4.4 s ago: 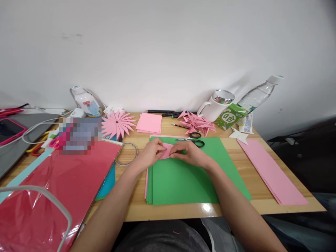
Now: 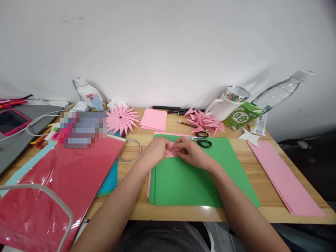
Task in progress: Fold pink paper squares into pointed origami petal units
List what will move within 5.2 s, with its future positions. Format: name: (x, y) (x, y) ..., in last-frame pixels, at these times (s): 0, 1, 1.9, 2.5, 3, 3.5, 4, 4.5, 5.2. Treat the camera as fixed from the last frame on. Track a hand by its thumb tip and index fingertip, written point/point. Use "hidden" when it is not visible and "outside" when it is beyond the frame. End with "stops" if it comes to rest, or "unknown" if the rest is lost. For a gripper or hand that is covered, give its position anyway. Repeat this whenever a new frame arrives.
folded pink paper square: (170, 149) (173, 149) (174, 149) (173, 149) (168, 151) (164, 151) (170, 149) (172, 158) (172, 162)
left hand: (166, 153)/(167, 153) (166, 153)/(168, 153) (163, 154)/(168, 151) (164, 155)/(168, 151) (166, 156)/(166, 151) (160, 157)/(165, 153) (159, 157)/(165, 151) (168, 168)/(170, 167) (168, 168)/(169, 165)
right hand: (176, 154)/(170, 153) (177, 154)/(177, 154) (181, 154)/(184, 158) (181, 153)/(188, 156) (170, 157)/(172, 158) (171, 159)/(171, 159) (176, 148)/(174, 145) (176, 156)/(175, 149) (174, 155)/(172, 154)

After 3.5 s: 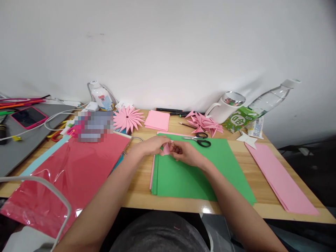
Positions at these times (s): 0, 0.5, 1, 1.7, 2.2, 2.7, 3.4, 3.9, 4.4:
folded pink paper square: (166, 148) (172, 147) (174, 155) (173, 158) stops
left hand: (162, 154)/(167, 150) (161, 154)/(167, 148) (169, 163)/(171, 162) (170, 163)/(170, 161) (170, 163)/(170, 160) (170, 163)/(170, 162) (169, 162)/(170, 161) stops
right hand: (172, 155)/(173, 155) (177, 145)/(175, 143) (177, 153)/(176, 147) (175, 153)/(174, 151) (172, 156)/(169, 157) (176, 155)/(169, 156) (174, 153)/(169, 157) (173, 153)/(168, 154) (172, 154)/(170, 159)

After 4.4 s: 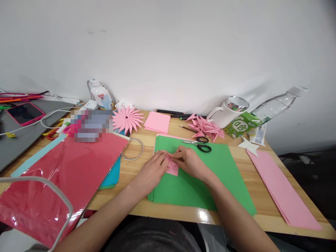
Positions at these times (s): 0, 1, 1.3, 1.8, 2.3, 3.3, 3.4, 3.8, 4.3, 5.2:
right hand: (172, 159)/(169, 163) (175, 160)/(172, 164) (170, 159)/(165, 159) (171, 164)/(164, 156) (171, 160)/(167, 162) (172, 159)/(168, 161) (171, 159)/(169, 162) (171, 160)/(169, 161) (171, 159)/(170, 161) (178, 168)/(176, 167)

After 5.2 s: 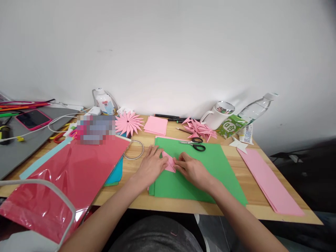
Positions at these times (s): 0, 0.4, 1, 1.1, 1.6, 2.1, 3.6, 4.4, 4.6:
folded pink paper square: (169, 162) (170, 163) (174, 144) (174, 143) (174, 137) (171, 142) (168, 143) stops
left hand: (167, 163)/(166, 162) (166, 164)/(169, 155) (172, 142)/(168, 146) (175, 144)/(170, 148) (176, 143)/(174, 147) (172, 140)/(166, 150) (169, 140)/(168, 144) (168, 139)/(166, 145) (168, 140)/(167, 146)
right hand: (176, 165)/(175, 165) (172, 160)/(174, 160) (174, 143)/(175, 140) (175, 143)/(177, 138) (177, 141)/(177, 140) (174, 143)/(178, 139) (167, 148)/(171, 153) stops

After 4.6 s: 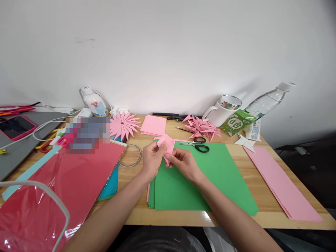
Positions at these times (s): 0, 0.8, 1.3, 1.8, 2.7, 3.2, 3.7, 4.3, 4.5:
folded pink paper square: (166, 147) (164, 146) (170, 147) (170, 149) (171, 151) stops
left hand: (167, 144)/(166, 151) (165, 142)/(163, 146) (171, 146)/(168, 153) (172, 147)/(169, 140) (171, 146)/(168, 147) (171, 146)/(168, 147) (173, 146)/(170, 146) (169, 146)/(171, 149) (172, 147)/(170, 149)
right hand: (165, 156)/(170, 163) (162, 160)/(167, 164) (170, 152)/(173, 155) (175, 148)/(176, 147) (175, 149)/(173, 147) (173, 151)/(173, 148) (174, 151)/(174, 146) stops

